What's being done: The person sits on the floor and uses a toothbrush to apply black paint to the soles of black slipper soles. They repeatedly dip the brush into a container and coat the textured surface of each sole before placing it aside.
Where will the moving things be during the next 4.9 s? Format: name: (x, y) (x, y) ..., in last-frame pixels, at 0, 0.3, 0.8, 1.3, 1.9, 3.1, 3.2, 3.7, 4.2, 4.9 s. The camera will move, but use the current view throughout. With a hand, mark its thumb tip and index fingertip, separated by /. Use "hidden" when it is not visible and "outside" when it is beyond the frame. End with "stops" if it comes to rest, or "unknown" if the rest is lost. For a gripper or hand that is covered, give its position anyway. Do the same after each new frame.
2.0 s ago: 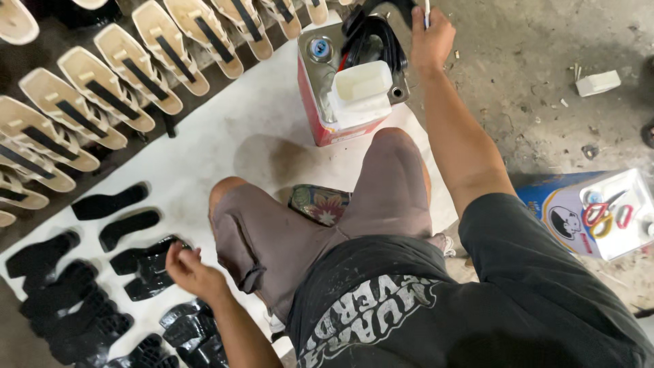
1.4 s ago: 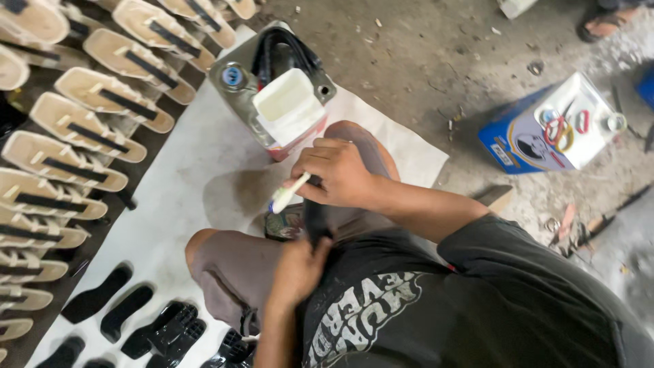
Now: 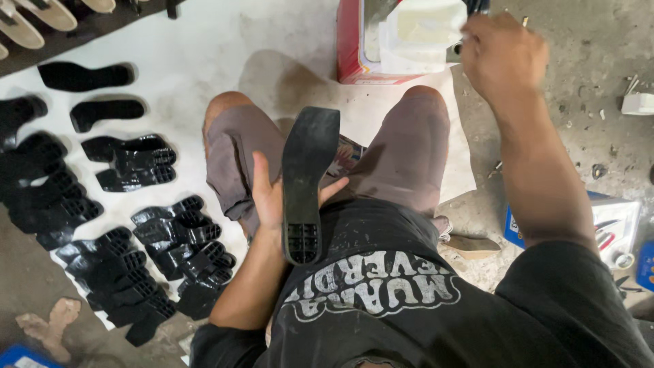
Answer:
white and blue toothbrush: (460, 36) (388, 119) (327, 166) (348, 153) (377, 141) hidden hidden (336, 141) (323, 165) (356, 205)
black slipper sole: (305, 182) (314, 174) (319, 177) (313, 182) (310, 188) (317, 166) (309, 158) (317, 152) (304, 154) (300, 147)
left hand: (251, 154)/(312, 135) (248, 148)/(316, 121) (250, 152)/(315, 118) (241, 161)/(319, 135) (239, 162)/(318, 134) (254, 158)/(314, 139) (244, 157)/(305, 131) (238, 164)/(308, 125) (223, 176)/(297, 127) (215, 173)/(287, 124)
right hand: (474, 46)/(467, 37) (403, 123)/(400, 112) (355, 159)/(347, 153) (374, 151)/(369, 147) (399, 145)/(392, 136) (474, 28)/(471, 27) (474, 51)/(469, 47) (353, 150)/(350, 145) (347, 164)/(342, 161) (371, 206)/(363, 189)

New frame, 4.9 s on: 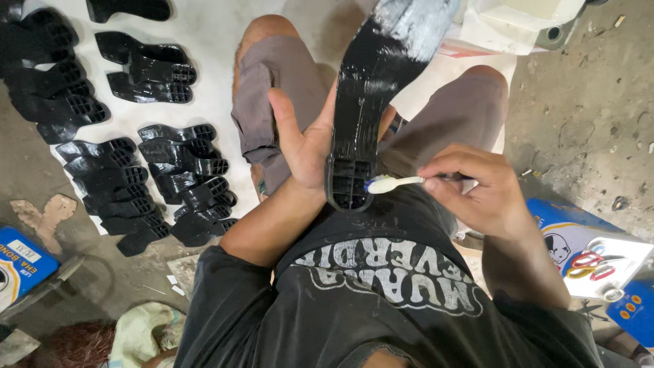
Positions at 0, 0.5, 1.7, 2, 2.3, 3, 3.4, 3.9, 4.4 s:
white and blue toothbrush: (407, 182) (466, 121) (458, 109) (450, 141) (466, 117) (397, 144) (441, 54) (431, 94) (458, 71)
black slipper sole: (368, 97) (394, 58) (400, 48) (342, 43) (292, 66) (344, 176) (320, 148) (169, 55) (145, 81)
left hand: (262, 99)/(362, 66) (389, 149)/(403, 93) (370, 130)/(397, 93) (356, 132)/(364, 69) (367, 149)/(367, 74) (374, 122)/(352, 118) (374, 121)/(346, 100) (185, 71)/(193, 53) (263, 71)/(244, 61)
right hand: (423, 188)/(421, 167) (444, 141)/(449, 121) (470, 121)/(474, 110) (473, 142)/(476, 135) (486, 119)/(497, 116) (423, 147)/(424, 142) (457, 78)/(460, 63) (444, 106)/(444, 96) (460, 80)/(470, 68)

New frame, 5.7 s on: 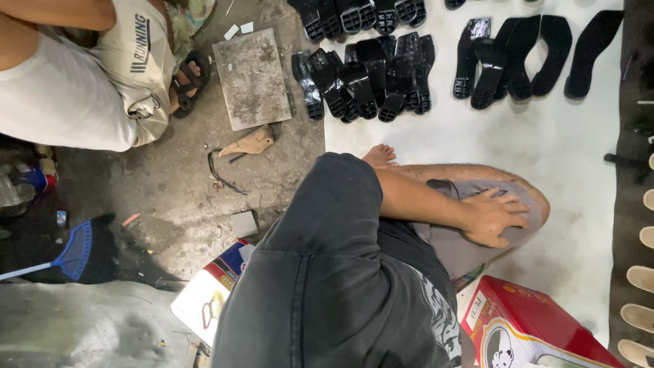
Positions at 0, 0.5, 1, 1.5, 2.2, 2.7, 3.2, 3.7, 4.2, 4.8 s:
white and blue toothbrush: hidden hidden hidden outside (553, 367) (539, 359) outside outside outside (542, 362)
black slipper sole: hidden hidden hidden (608, 301) (566, 272) (579, 291) (471, 275) (487, 289) (486, 281) (500, 320)
left hand: (500, 245)/(525, 226) (510, 246)/(534, 224) (516, 246)/(538, 224) (597, 306)/(578, 264) (558, 282)/(596, 265) (573, 303)/(608, 283) (480, 286)/(498, 291) (486, 294)/(531, 301) (485, 286)/(532, 287) (488, 324)/(554, 321)

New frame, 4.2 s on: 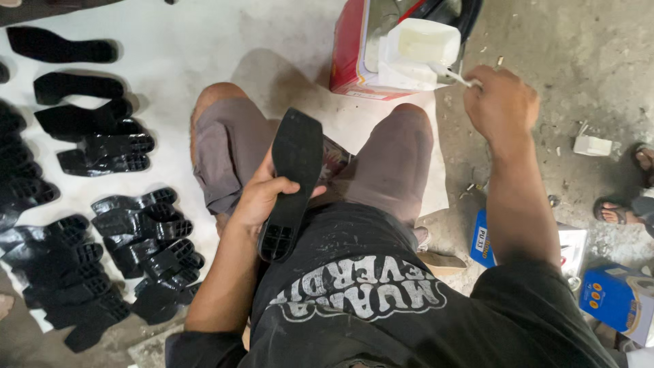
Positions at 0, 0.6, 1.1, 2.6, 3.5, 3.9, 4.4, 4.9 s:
white and blue toothbrush: (455, 77) (356, 133) (353, 129) (455, 54) (349, 135) (344, 135) (326, 188) (344, 169)
black slipper sole: (291, 184) (319, 182) (312, 180) (315, 172) (318, 162) (328, 175) (306, 155) (302, 154)
left hand: (294, 189)/(294, 127) (322, 198)/(314, 119) (313, 202)/(300, 117) (312, 189)/(315, 139) (310, 196)/(315, 130) (314, 217)/(321, 142) (238, 150)/(302, 121) (203, 154)/(290, 116)
right hand: (474, 87)/(468, 75) (370, 145)/(365, 136) (381, 143)/(378, 136) (471, 74)/(462, 61) (370, 149)/(366, 138) (374, 143)/(366, 135) (350, 187)/(344, 183) (367, 171)/(364, 164)

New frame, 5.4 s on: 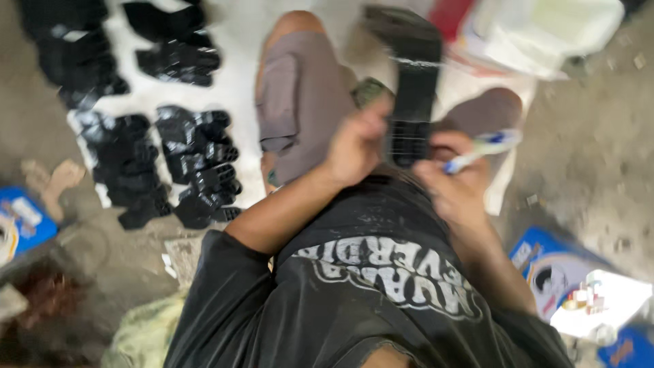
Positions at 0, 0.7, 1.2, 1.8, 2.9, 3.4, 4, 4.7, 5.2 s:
white and blue toothbrush: (478, 151) (496, 137) (509, 127) (449, 157) (444, 150) (426, 168) (463, 130) (473, 117) (459, 122)
black slipper sole: (414, 82) (411, 94) (393, 73) (378, 65) (356, 161) (367, 167) (346, 97) (193, 67) (186, 47)
left hand: (373, 108)/(403, 93) (379, 134)/(401, 111) (370, 122)/(390, 88) (368, 130)/(376, 88) (399, 137)/(374, 102) (401, 167)/(393, 132) (386, 143)/(375, 76) (174, 65)/(192, 55) (162, 25)/(181, 24)
right hand: (422, 167)/(434, 143) (633, 41)/(624, 29) (513, 139)/(518, 126) (470, 160)/(474, 153) (467, 157)/(473, 153) (451, 163)/(458, 157) (469, 140)/(479, 135) (477, 136)/(482, 125) (464, 138)/(468, 127)

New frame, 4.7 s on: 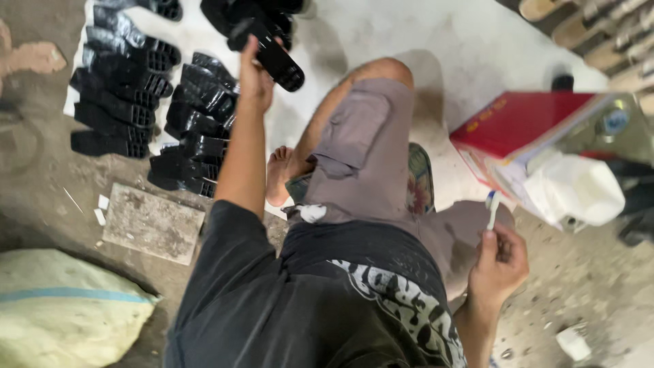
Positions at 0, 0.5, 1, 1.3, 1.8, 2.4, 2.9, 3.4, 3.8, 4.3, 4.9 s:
white and blue toothbrush: (492, 217) (477, 214) (567, 211) outside outside (583, 246) (489, 224) (540, 213) (575, 223) (635, 215) (558, 231)
black slipper sole: (261, 46) (257, 21) outside outside stops
black slipper sole: hidden hidden hidden hidden outside (475, 209) (440, 281) (458, 262) (440, 235) (426, 193) (444, 190)
left hand: (250, 36)/(266, 35) outside/(265, 1) (335, 78)/(339, 89) (347, 70)/(358, 79) (323, 103)/(320, 111) (523, 237)/(523, 222) (471, 312)/(469, 297) (522, 336)/(508, 306) (532, 251)/(509, 266) (487, 181)/(502, 205) (477, 150)/(528, 189)
right hand: (489, 233)/(495, 226) (476, 229)/(482, 221) (545, 212)/(557, 224) outside outside (582, 253)/(603, 261) (484, 232)/(457, 240) (524, 208)/(507, 231) (555, 218)/(536, 238) (632, 226)/(639, 214) (563, 247)/(576, 236)

